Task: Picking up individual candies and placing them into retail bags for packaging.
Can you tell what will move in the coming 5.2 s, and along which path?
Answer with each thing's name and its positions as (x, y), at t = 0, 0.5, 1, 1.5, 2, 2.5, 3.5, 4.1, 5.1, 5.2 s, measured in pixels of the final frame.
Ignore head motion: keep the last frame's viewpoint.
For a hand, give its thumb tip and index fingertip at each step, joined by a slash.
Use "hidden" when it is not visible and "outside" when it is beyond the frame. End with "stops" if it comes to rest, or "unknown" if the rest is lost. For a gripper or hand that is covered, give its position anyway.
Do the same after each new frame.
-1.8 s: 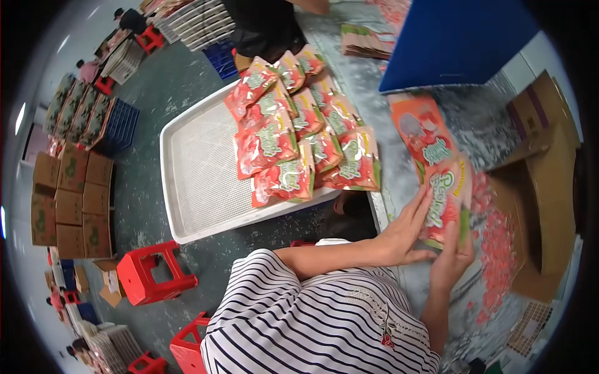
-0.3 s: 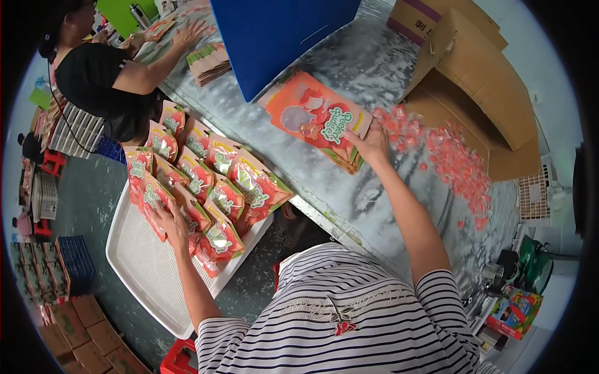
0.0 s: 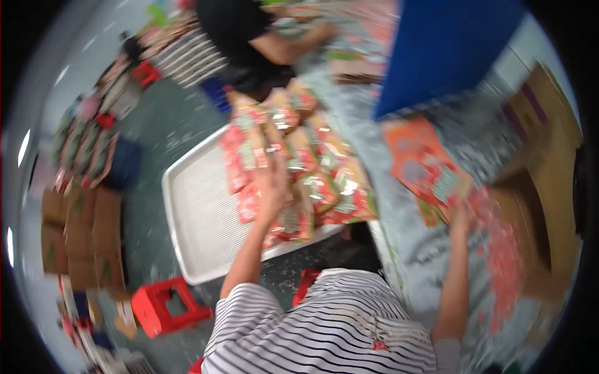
red Peeled Fudge pouch: (253, 154) (242, 164) stops
red Peeled Fudge pouch: (429, 170) (417, 210) (417, 250) (411, 270) (422, 266) (394, 279) (397, 278) (396, 278) (391, 274) (391, 274)
left hand: (284, 174)/(277, 161) (414, 264)/(433, 239) (403, 285)/(417, 268) (394, 297)/(406, 291) (420, 306)/(432, 306) (404, 285)/(411, 276) (403, 282)/(408, 276) (404, 282)/(410, 276) (400, 277)/(403, 269) (400, 276)/(403, 269)
right hand: (451, 201)/(456, 200) (441, 228)/(437, 226) (421, 267)/(418, 263) (414, 295)/(418, 288) (438, 272)/(436, 266) (453, 195)/(463, 181) (471, 193)/(479, 185) (469, 206)/(477, 196) (455, 204)/(459, 196) (453, 209)/(457, 200)

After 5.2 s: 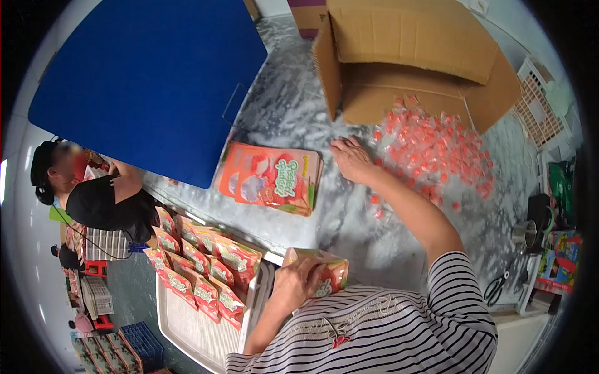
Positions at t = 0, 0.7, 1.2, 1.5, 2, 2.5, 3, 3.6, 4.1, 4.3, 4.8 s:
red Peeled Fudge pouch: (317, 272) (329, 282) (326, 285) (326, 286) (329, 288) (331, 286) (334, 286) (334, 284) (330, 261) (330, 247) (343, 236)
handful of wrapped red candies: hidden (378, 202) (366, 225) (371, 231) (371, 231) (371, 231) (358, 232) (401, 226) (363, 244) (367, 241) (362, 239)
left hand: (320, 271)/(317, 263) (333, 281)/(332, 276) (328, 282)/(328, 277) (329, 282)/(330, 276) (331, 283)/(332, 279) (333, 283)/(333, 278) (336, 285)/(338, 278) (342, 285)/(343, 279) (360, 277)/(360, 271) (362, 266)/(359, 263) (370, 254)/(367, 247)
right hand: (336, 161)/(333, 150) (395, 171)/(395, 156) (380, 212)/(376, 196) (416, 198)/(414, 188) (417, 202)/(418, 192) (406, 213)/(409, 200) (346, 239)/(345, 219) (392, 221)/(392, 217) (358, 228)/(355, 228) (366, 223)/(364, 220) (368, 223)/(371, 220)

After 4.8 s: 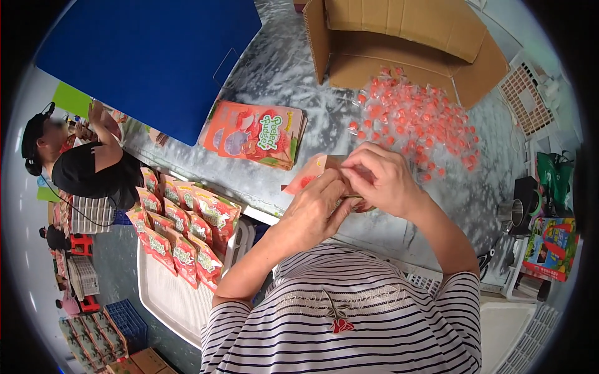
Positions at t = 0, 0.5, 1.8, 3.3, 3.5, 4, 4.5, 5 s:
red Peeled Fudge pouch: (326, 182) (327, 171) (350, 209) (330, 212) (342, 210) (343, 211) (340, 207) (339, 206)
handful of wrapped red candies: (344, 176) (341, 163) hidden hidden hidden hidden hidden hidden
handful of wrapped red candies: hidden hidden (440, 165) (402, 184) (408, 177) (359, 175) (359, 194) hidden
left hand: (353, 204)/(350, 196) (335, 188)/(334, 181) (350, 227)/(352, 220) (330, 209)/(326, 205) (347, 209)/(339, 204) (357, 216)/(353, 210) (350, 218)/(353, 206) (347, 221)/(350, 211)
right hand: (351, 170)/(354, 166) (377, 149)/(371, 144) (348, 250)/(357, 226) (393, 190)/(396, 178) (407, 173)/(406, 171) (354, 165)/(356, 160) (371, 201)/(353, 176) (348, 220)/(344, 200)

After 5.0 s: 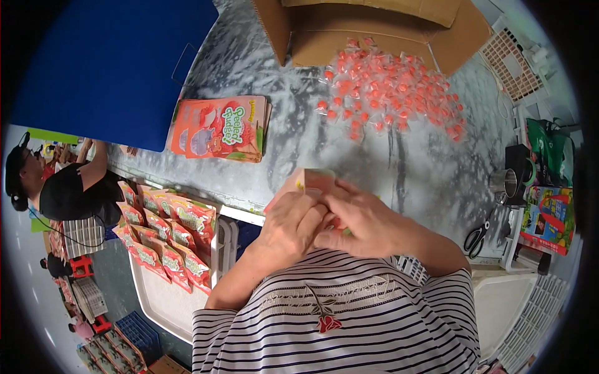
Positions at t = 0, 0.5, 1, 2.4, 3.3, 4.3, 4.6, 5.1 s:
red Peeled Fudge pouch: (311, 199) (285, 201) (291, 202) (292, 205) (290, 207) (306, 199) (311, 202) (306, 193)
handful of wrapped red candies: hidden (363, 129) (371, 145) (371, 145) (371, 145) (368, 146) (291, 157) (283, 196)
left hand: (322, 214)/(324, 205) (279, 201)/(278, 195) (285, 200)/(282, 197) (281, 203)/(279, 195) (280, 200)/(278, 195) (312, 203)/(303, 201) (320, 204)/(315, 196) (327, 207)/(320, 197)
right hand: (322, 214)/(316, 192) (355, 134)/(358, 122) (378, 131)/(379, 125) (403, 130)/(407, 116) (399, 133)/(393, 125) (358, 136)/(361, 132) (315, 150)/(305, 142) (332, 191)/(314, 170)

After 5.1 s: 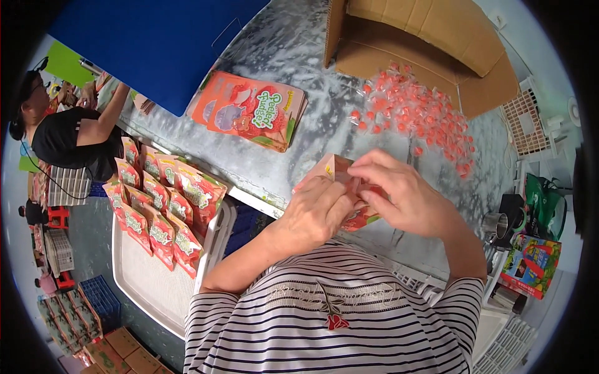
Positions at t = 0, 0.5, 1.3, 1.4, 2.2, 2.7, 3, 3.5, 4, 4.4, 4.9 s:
red Peeled Fudge pouch: (337, 192) (343, 191) (331, 226) (341, 218) (327, 197) (328, 200) (326, 201) (329, 208) (330, 206) (264, 176) (154, 249)
left hand: (350, 209)/(350, 198) (325, 202)/(306, 142) (349, 224)/(361, 197) (344, 216)/(355, 188) (303, 176)/(310, 184) (301, 178)/(310, 180) (299, 180)/(305, 180) (323, 194)/(325, 182) (317, 190)/(326, 179) (243, 169)/(210, 149) (178, 249)/(151, 249)
right hand: (365, 195)/(354, 172) (377, 225)/(368, 214) (366, 260)/(367, 241) (353, 234)/(359, 217) (356, 170)/(350, 169) (361, 172)/(354, 171) (352, 181)/(351, 183) (346, 191)/(337, 184) (358, 180)/(367, 191) (313, 144)/(308, 146) (185, 239)/(182, 235)

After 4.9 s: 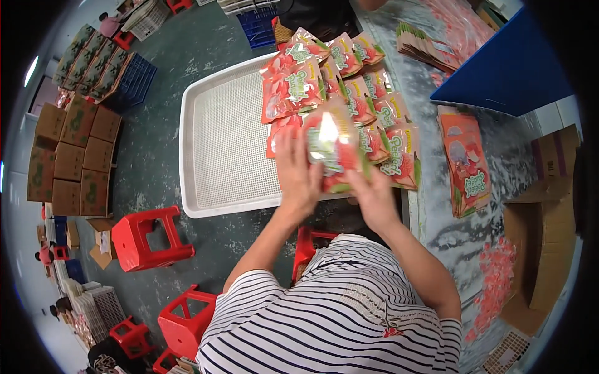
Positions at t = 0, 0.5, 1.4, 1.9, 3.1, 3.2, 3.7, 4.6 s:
red Peeled Fudge pouch: (332, 148) (316, 155) (309, 159) stops
red Peeled Fudge pouch: (466, 162) (466, 162) (462, 167) (476, 196) (451, 270) (450, 268) (464, 272) (448, 250)
handful of wrapped red candies: hidden hidden hidden hidden (488, 262) (488, 262) (491, 264) (457, 288)
left hand: (319, 163)/(300, 131) (306, 166)/(290, 146) (413, 219)/(421, 198) (423, 227)/(436, 210) (426, 278)/(434, 276) (425, 286)/(432, 286) (443, 280)/(445, 277) (440, 248)/(440, 247)
right hand: (349, 172)/(343, 163) (385, 207)/(378, 201) (455, 192)/(457, 200) (471, 224)/(465, 230) (428, 281)/(429, 279) (432, 274)/(433, 269) (477, 247)/(487, 243) (461, 299)/(464, 295)

